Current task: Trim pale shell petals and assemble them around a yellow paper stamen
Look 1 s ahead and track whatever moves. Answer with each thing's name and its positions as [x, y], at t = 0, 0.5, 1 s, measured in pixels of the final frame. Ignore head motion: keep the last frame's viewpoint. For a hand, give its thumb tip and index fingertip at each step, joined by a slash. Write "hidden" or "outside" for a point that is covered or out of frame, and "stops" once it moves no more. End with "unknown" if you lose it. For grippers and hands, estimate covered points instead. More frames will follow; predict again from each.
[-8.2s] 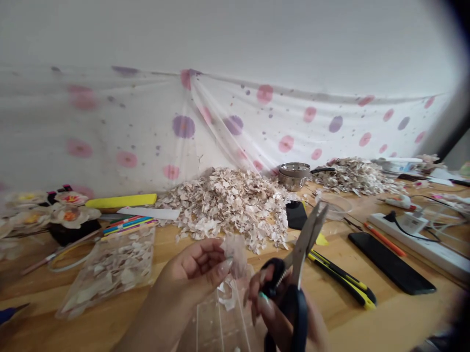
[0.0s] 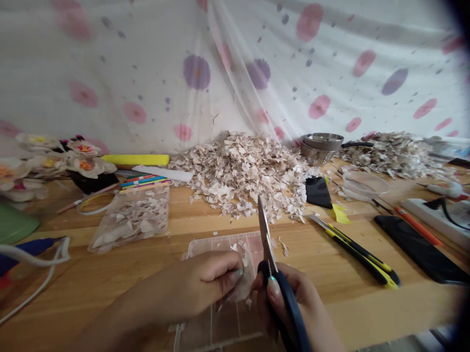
dark-handled scissors: [272, 271] [281, 263] [291, 272]
pale shell petal: [239, 278] [246, 274] [245, 259]
left hand: [242, 275]/[236, 295] [249, 261]/[249, 285] [247, 256]/[240, 262]
right hand: [262, 282]/[261, 297] [254, 261]/[261, 279] [259, 264]/[260, 280]

